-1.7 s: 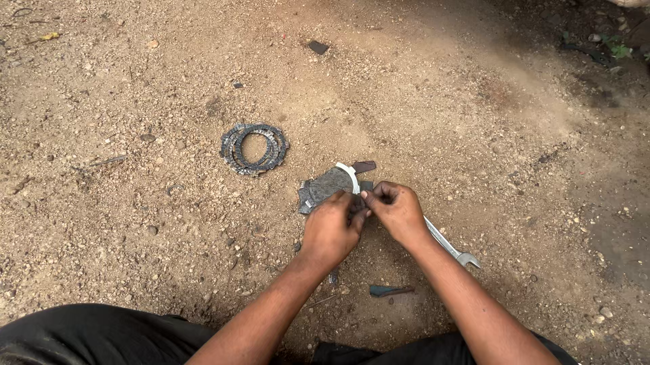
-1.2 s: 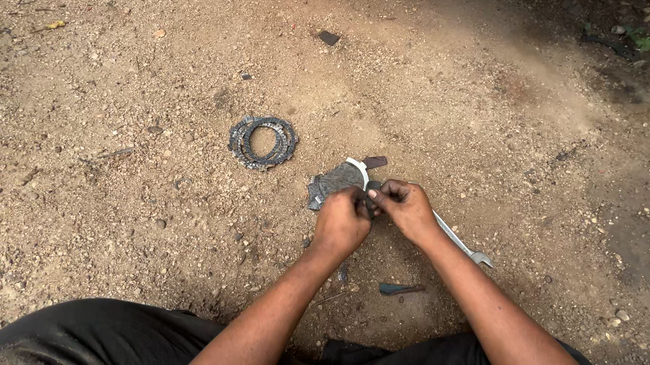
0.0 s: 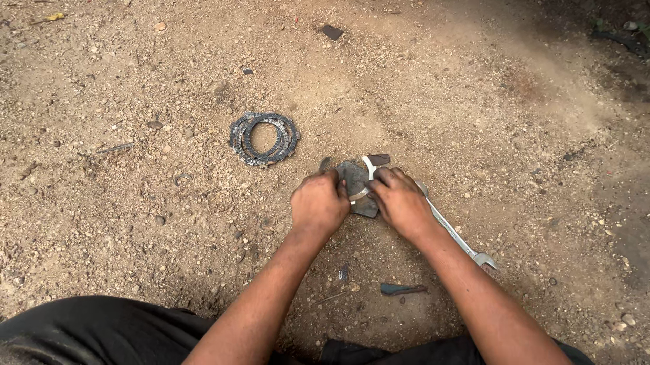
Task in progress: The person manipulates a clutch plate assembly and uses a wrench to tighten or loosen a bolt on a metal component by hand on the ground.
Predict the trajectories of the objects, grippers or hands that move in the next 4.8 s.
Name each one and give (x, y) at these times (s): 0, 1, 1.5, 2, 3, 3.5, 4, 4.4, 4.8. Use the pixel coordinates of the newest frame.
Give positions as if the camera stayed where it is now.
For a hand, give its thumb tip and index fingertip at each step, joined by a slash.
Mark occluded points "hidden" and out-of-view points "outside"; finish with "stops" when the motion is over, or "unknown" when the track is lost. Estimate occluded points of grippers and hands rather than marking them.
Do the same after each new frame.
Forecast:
silver half clutch plate: (370, 180) (351, 207) (340, 203) (330, 210) (330, 216) (332, 223) (339, 222) (338, 222) (331, 220)
flat dark grey pad: (356, 186) (349, 182) (350, 186) (338, 189) stops
left hand: (341, 184)/(335, 186) (335, 184)/(328, 187) (338, 187)/(332, 190) (330, 193)/(311, 174) (338, 186)/(340, 162) (340, 188)/(342, 167) (347, 195)/(354, 164) (346, 186)/(350, 163) (346, 181)/(353, 167)
right hand: (376, 196)/(370, 182) (366, 187)/(372, 160) (355, 190)/(372, 169) (352, 182)/(355, 164) (361, 178)/(370, 147) (360, 180)/(371, 145) (365, 179)/(376, 143) stops

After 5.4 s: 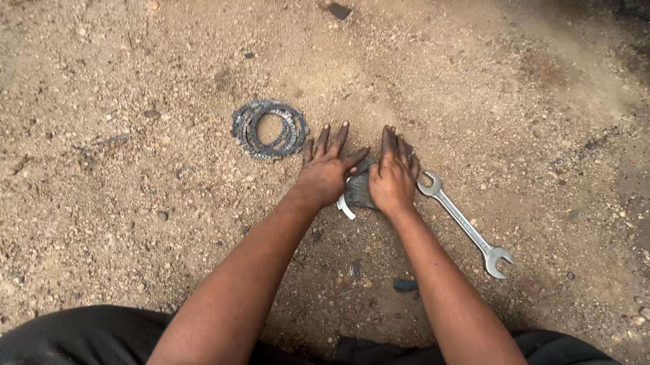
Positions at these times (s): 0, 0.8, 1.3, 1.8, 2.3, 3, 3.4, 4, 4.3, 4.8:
silver half clutch plate: (342, 204) (343, 215) (347, 213) (351, 218) (358, 220) (349, 212) (359, 220) (361, 218) stops
left hand: (340, 178)/(370, 150) (343, 184)/(362, 152) (348, 194)/(365, 155) (350, 179)/(364, 152) (348, 181)/(351, 158) (347, 177)/(337, 172) (345, 185)/(343, 180) (355, 187)/(340, 191) stops
right hand: (376, 164)/(391, 128) (371, 165)/(386, 129) (377, 159)/(387, 127) (375, 156)/(387, 127) (365, 145)/(370, 114) (370, 148)/(375, 113) (370, 147)/(373, 114) (358, 143)/(376, 115) (359, 140)/(377, 112) (359, 136)/(377, 113)

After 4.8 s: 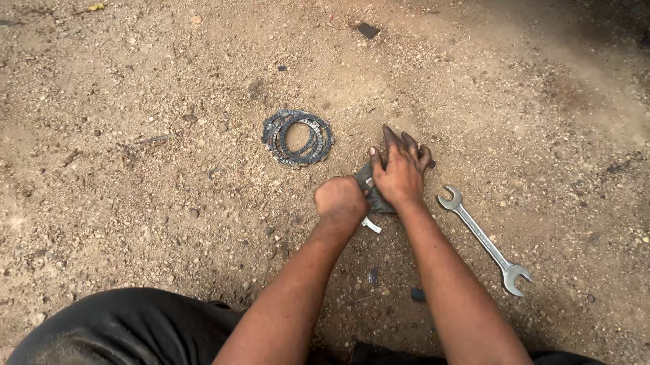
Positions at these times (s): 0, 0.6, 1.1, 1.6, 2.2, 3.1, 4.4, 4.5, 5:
left hand: (367, 196)/(351, 196) (360, 191)/(350, 189) (360, 186)/(351, 188) (362, 192)/(352, 191) (365, 201)/(347, 200) (365, 186)/(362, 159) (376, 180)/(373, 160) (374, 184)/(371, 161) (370, 187)/(374, 172)

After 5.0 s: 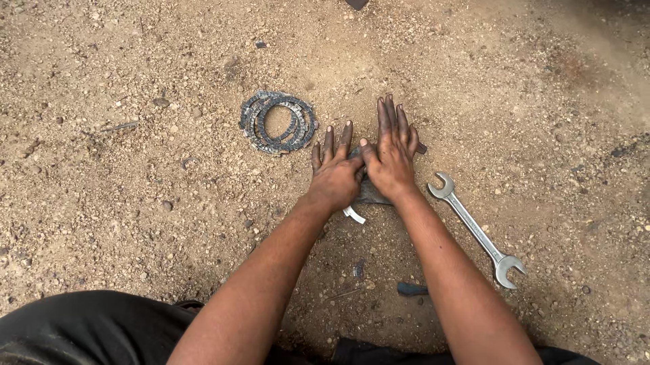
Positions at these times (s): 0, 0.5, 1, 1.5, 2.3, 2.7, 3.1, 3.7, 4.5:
silver half clutch plate: (349, 212) (354, 213) (353, 213) (355, 216) (354, 204) (348, 182) (355, 186) stops
left hand: (363, 173)/(369, 157) (361, 168)/(371, 144) (359, 164)/(361, 152) (351, 171)/(360, 145) (350, 165)/(365, 138) (312, 149)/(320, 134) (356, 175)/(346, 175) (360, 173)/(334, 173) (360, 172)/(334, 176)
right hand: (362, 142)/(383, 102) (360, 146)/(379, 103) (357, 143)/(378, 103) (362, 142)/(384, 102) (387, 165)/(384, 145) (386, 168)/(385, 147) (377, 165)/(386, 151) stops

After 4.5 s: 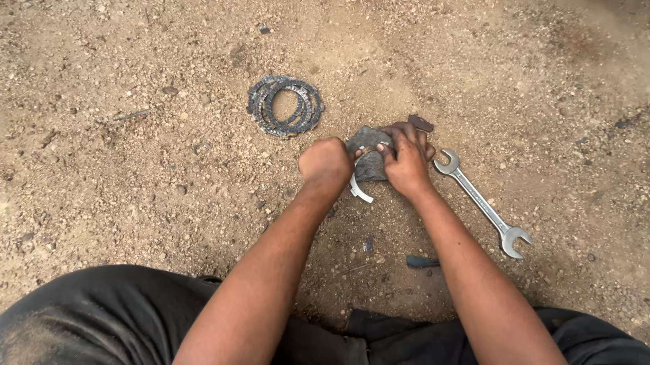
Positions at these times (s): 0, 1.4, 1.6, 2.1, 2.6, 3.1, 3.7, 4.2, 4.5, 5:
left hand: (362, 154)/(337, 159) (356, 157)/(339, 166) (360, 163)/(340, 170) (364, 163)/(336, 166) (365, 157)/(335, 166) (365, 161)/(335, 161) (361, 168)/(330, 180) (363, 170)/(333, 176) (369, 157)/(338, 165) (368, 156)/(339, 156)
right hand: (380, 148)/(384, 132) (377, 148)/(381, 133) (377, 149)/(381, 133) (381, 149)/(382, 134) (379, 145)/(378, 134) (376, 146)/(374, 135) (375, 149)/(372, 140) stops

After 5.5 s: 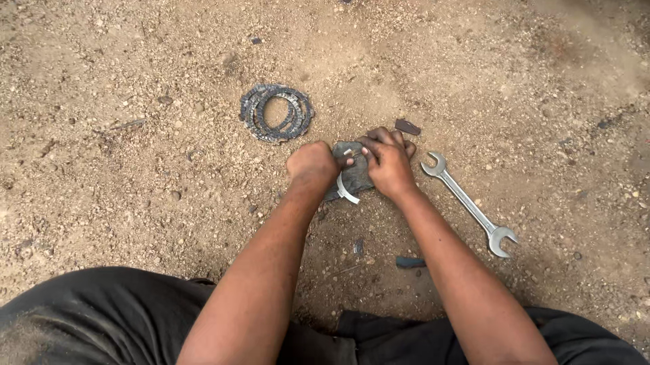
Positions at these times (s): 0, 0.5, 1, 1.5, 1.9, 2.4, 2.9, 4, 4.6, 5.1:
silver half clutch plate: (339, 179) (348, 173) (329, 179) (329, 179) (329, 179) (329, 179) (329, 179) (342, 189) (352, 174) (359, 160)
dark folded sandpaper strip: hidden hidden (344, 126) (350, 130) (352, 130) (350, 137) (352, 131) (356, 141) (367, 127) (375, 119)
left hand: (354, 165)/(324, 163) (329, 160)/(312, 173) (341, 142)/(347, 136) (336, 140)/(344, 119) (334, 134)/(339, 118) (343, 139)/(341, 138) (344, 130)/(342, 130) (337, 169)/(346, 151) (337, 171)/(349, 159) (336, 168)/(344, 156)
right hand: (365, 155)/(359, 145) (371, 151)/(365, 142) (360, 142)/(360, 137) (361, 134)/(353, 128) (359, 140)/(356, 125) (365, 143)/(360, 140) (376, 125)/(361, 135) (360, 152)/(366, 143) (369, 137)/(365, 136) (382, 130)/(380, 123)

